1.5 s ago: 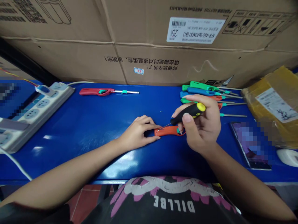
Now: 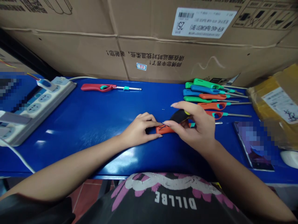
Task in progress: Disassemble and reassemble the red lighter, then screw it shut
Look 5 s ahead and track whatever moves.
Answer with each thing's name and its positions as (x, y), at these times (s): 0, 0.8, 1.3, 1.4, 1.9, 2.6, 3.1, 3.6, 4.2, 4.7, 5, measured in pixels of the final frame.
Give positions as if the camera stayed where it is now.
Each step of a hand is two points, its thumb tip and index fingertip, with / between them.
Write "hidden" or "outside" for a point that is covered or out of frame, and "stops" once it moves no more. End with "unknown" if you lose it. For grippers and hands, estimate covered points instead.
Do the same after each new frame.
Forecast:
black and yellow screwdriver: (178, 116) (174, 120) (176, 116) (179, 117) (175, 115) (172, 115) (167, 120) (169, 123) (172, 117) (166, 128) (165, 125)
orange utility lighter: (169, 129) (172, 129) (172, 129) (171, 129) (173, 128) (172, 129) (171, 129) (167, 129) (174, 129) (162, 131) (162, 131)
right hand: (168, 121)/(171, 105) (175, 123)/(163, 104) (173, 118)/(166, 101) (168, 121)/(168, 106) (178, 119)/(167, 93) (173, 119)/(165, 103) (175, 124)/(157, 105) (169, 126)/(160, 114) (177, 119)/(164, 103) (170, 129)/(152, 113) (169, 131)/(153, 112)

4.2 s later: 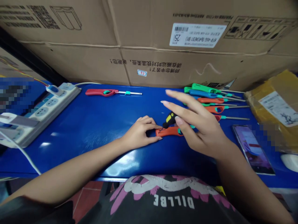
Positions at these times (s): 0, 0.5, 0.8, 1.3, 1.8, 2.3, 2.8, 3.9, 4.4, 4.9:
black and yellow screwdriver: (169, 120) (165, 131) (165, 128) (167, 127) (171, 128) (167, 129) (171, 126) (208, 101) (172, 104) (175, 111)
orange utility lighter: (172, 131) (160, 133) (160, 133) (161, 133) (167, 132) (168, 133) (175, 132) (214, 126) stops
red lighter main casing: (102, 93) (102, 93) (102, 93) (102, 93) (102, 93) (102, 93) (102, 93) (102, 93) (100, 93) (121, 128)
metal lighter nozzle with wires: (130, 93) (130, 93) (130, 93) (130, 93) (130, 93) (130, 93) (130, 93) (130, 93) (129, 94) (150, 125)
teal plastic trigger: (106, 92) (106, 92) (106, 92) (106, 92) (106, 92) (106, 92) (106, 92) (106, 92) (102, 94) (122, 127)
left hand: (162, 139)/(163, 130) (161, 137)/(161, 130) (160, 136)/(160, 131) (159, 135)/(159, 134) (159, 135)/(160, 133) (161, 135)/(165, 129) (170, 133)/(172, 128) (166, 112)/(169, 101) (108, 99)/(109, 93) (125, 134)/(130, 126)
right hand: (175, 122)/(162, 107) (168, 132)/(151, 117) (167, 133)/(152, 116) (167, 131)/(155, 116) (165, 130)/(159, 117) (162, 134)/(153, 117) (165, 130)/(165, 120) (198, 101)/(210, 93) (176, 111)/(170, 108) (158, 133)/(153, 120)

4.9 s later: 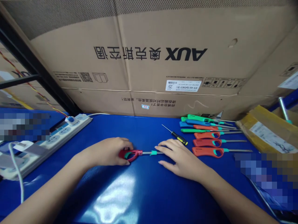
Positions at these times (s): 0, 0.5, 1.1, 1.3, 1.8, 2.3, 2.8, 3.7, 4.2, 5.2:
red lighter main casing: (128, 155) (154, 167) (162, 171) (161, 169) (157, 157) (156, 160) (154, 165) (150, 151) (163, 187) (166, 185)
metal lighter nozzle with wires: (153, 152) hidden hidden hidden (180, 165) (182, 167) (182, 171) (180, 155) (178, 162) (182, 161)
teal plastic trigger: (128, 155) (158, 170) (167, 178) (168, 176) (167, 173) (168, 176) (170, 180) (180, 173) (176, 175) hidden
clear lighter fuel tank: hidden hidden hidden hidden (153, 167) (153, 167) (153, 167) (153, 167) (153, 167) (155, 160)
left hand: (128, 163)/(133, 155) (150, 174)/(155, 158) (153, 170)/(155, 162) (154, 170)/(154, 161) (152, 155)/(155, 150) (155, 155)/(157, 150) (154, 159)/(158, 153) (139, 148)/(144, 140) (152, 185)/(160, 179) (155, 164)/(159, 159)
right hand: (161, 162)/(155, 149) (168, 164)/(171, 163) (178, 163)/(179, 164) (178, 159)/(178, 160) (176, 152)/(177, 154) (164, 155)/(168, 152) (165, 161)/(164, 159) (172, 148)/(172, 147) (167, 161)/(167, 159) (164, 162)/(166, 162)

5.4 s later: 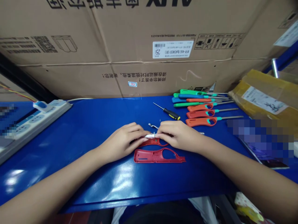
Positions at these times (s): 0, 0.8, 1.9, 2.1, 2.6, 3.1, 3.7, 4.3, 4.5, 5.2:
red lighter main casing: (159, 156) (159, 156) (159, 156) (159, 156) (159, 156) (159, 157) (160, 158) (160, 158) (160, 157) (154, 145)
orange-red lighter casing half: (155, 142) (155, 141) (152, 130) (151, 129) (153, 130) (153, 130) (150, 129) (150, 128) stops
metal lighter nozzle with wires: (175, 130) (170, 128) (171, 139) (171, 139) (171, 139) (171, 139) (171, 134) (177, 134) (182, 133) (183, 141)
teal plastic trigger: hidden hidden hidden hidden (172, 124) (173, 129) (167, 131) stops
clear lighter fuel tank: (149, 136) (146, 138) (146, 133) (146, 134) (143, 137) (147, 139) (143, 138) (142, 137) (149, 136) (149, 136)
left hand: (146, 141)/(152, 136) (145, 141)/(149, 136) (146, 137)/(151, 131) (146, 139)/(151, 132) (144, 141)/(148, 136) (147, 166)/(145, 154) (144, 139)/(147, 136) (145, 141)/(146, 134) (149, 163)/(148, 150) (143, 149)/(146, 141)
right hand: (156, 136)/(160, 140) (163, 131)/(162, 127) (158, 133)/(158, 134) (158, 134)/(158, 136) (176, 126)/(173, 122) (175, 130)/(175, 128) (171, 131)/(168, 131) (177, 129)/(176, 130) (181, 135)/(179, 133) (181, 143)/(183, 143)

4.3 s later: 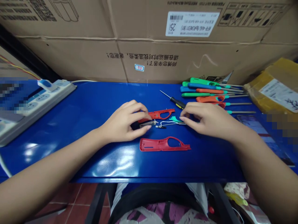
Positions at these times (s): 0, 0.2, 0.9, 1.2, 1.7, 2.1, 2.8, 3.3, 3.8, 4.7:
red lighter main casing: (164, 144) (164, 144) (159, 132) stops
metal lighter nozzle with wires: (183, 123) (189, 123) (189, 130) (186, 131) (184, 132) (185, 132) (185, 131) (177, 134) (176, 134) (182, 134)
clear lighter fuel tank: (148, 124) (155, 121) stops
left hand: (150, 128)/(151, 121) (153, 148)/(153, 136) (147, 135)/(150, 128) (147, 133)/(154, 128) (147, 130)/(153, 131) (148, 129)/(153, 131) (149, 129)/(154, 129) (155, 133)/(158, 130) stops
right hand: (183, 118)/(182, 120) (186, 125)/(185, 123) (186, 133)/(188, 133) (186, 131)/(186, 135) (184, 131)/(189, 136) (184, 131)/(189, 136) (185, 133)/(187, 133) (172, 136)/(172, 136) (170, 134)/(170, 137) (179, 122)/(178, 119)

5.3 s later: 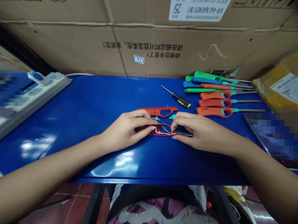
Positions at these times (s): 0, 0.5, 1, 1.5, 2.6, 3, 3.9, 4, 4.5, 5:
teal plastic trigger: (173, 116) (173, 116) (173, 116) (172, 121) (162, 126) (162, 127) (162, 128) stops
left hand: (154, 129)/(159, 125) (155, 127)/(160, 123) (154, 131)/(158, 128) (150, 129)/(151, 129) (153, 126)/(151, 127) (153, 126)/(152, 127) (154, 132)/(158, 127) (154, 132)/(157, 128) (151, 134)/(155, 127) (150, 134)/(154, 130)
right hand: (175, 137)/(173, 134) (174, 139)/(174, 136) (177, 131)/(172, 128) (180, 123)/(181, 125) (171, 129)/(172, 133) (170, 129)/(171, 132) (171, 132)/(172, 136) (170, 131)/(172, 136) (170, 131)/(171, 135) (168, 132)/(169, 135)

